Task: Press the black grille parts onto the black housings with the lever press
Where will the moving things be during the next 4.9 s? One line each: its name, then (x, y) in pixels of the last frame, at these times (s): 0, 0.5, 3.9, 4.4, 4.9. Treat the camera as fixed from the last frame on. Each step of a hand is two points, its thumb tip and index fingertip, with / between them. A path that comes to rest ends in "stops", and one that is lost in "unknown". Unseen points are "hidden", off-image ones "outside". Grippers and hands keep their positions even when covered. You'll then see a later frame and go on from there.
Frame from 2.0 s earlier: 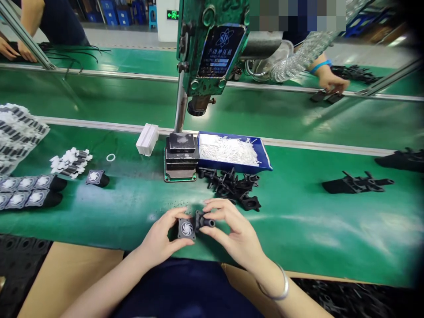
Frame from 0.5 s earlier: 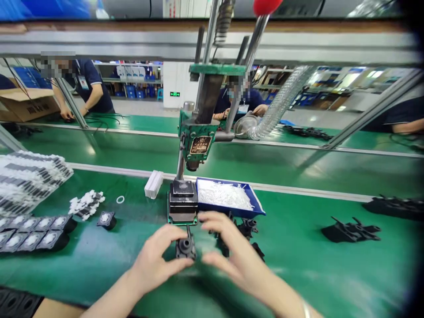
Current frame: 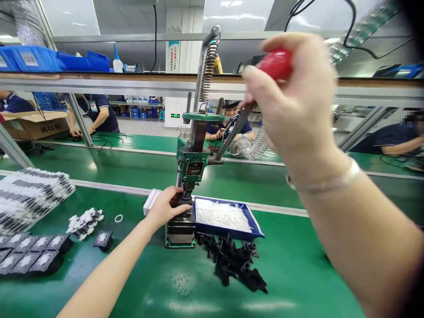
black housing with white impeller: (103, 240) (103, 240) (103, 240) (103, 240) (127, 256)
press lever with red knob: (246, 157) (280, 165) hidden (228, 124) (228, 124)

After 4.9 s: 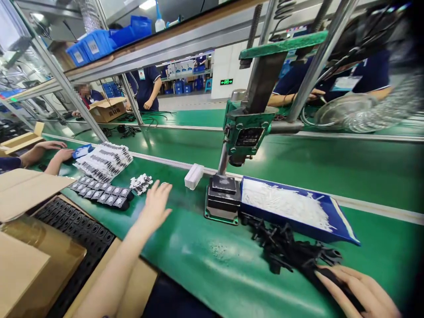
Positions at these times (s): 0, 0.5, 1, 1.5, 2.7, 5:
black housing with white impeller: (174, 212) (196, 234) (219, 265) (221, 267) (215, 264) (221, 176)
black grille part with spout: hidden (291, 272) (254, 274) (248, 266) (222, 263) (227, 171)
press lever with red knob: (323, 51) (323, 51) (323, 51) (323, 51) hidden outside
left hand: (170, 208)/(174, 189) (200, 244)/(202, 224) (219, 272)/(220, 246) (224, 285)/(222, 248) (222, 281)/(222, 248) (233, 180)/(228, 168)
right hand: (321, 281)/(316, 269) (290, 284)/(285, 278) (247, 276)/(249, 263) (241, 271)/(244, 266) (220, 272)/(222, 263) unknown

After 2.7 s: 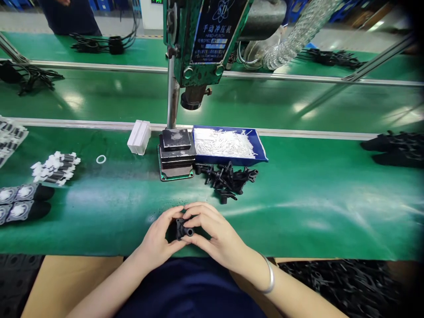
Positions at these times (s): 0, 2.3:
black housing with white impeller: (178, 230) (168, 133)
black grille part with spout: (185, 230) (175, 124)
left hand: (186, 237)/(181, 209) (183, 135)/(175, 120)

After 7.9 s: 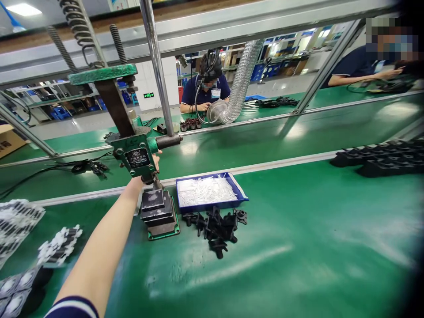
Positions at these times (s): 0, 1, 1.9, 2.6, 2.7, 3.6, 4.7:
handful of black grille parts: hidden hidden hidden (245, 232) (249, 228) (249, 228) (318, 231)

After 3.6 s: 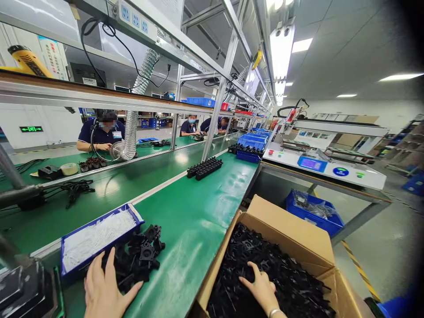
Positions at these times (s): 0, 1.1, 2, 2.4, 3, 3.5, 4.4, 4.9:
handful of black grille parts: (146, 249) (175, 225) (136, 272) hidden hidden hidden hidden hidden
handful of black grille parts: (255, 272) (225, 243) (142, 254) (137, 259) (135, 256) outside hidden hidden
left hand: (134, 273)/(111, 249) (137, 285)/(111, 256) (133, 285)/(99, 262) (128, 281)/(96, 260) (137, 293)/(108, 259) outside/(79, 309) unknown
right hand: (245, 275)/(248, 269) (221, 241)/(225, 237) (133, 252)/(135, 247) (128, 251)/(131, 245) (143, 248)/(146, 231) outside unknown

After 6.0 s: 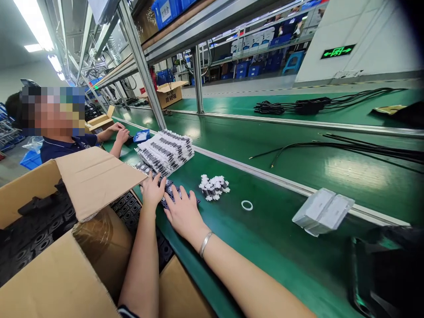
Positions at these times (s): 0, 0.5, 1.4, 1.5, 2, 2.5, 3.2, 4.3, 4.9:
batch of black housings with white impellers: (168, 193) (177, 203) (246, 273) (246, 275) (271, 298) outside outside outside outside
left hand: (165, 178)/(161, 173) (174, 188)/(170, 182) (254, 301)/(253, 232) (243, 313)/(259, 240) outside/(275, 261) outside outside outside/(377, 310) unknown
right hand: (166, 209)/(165, 194) (178, 225)/(176, 206) outside/(276, 316) outside/(279, 310) outside/(307, 317) unknown

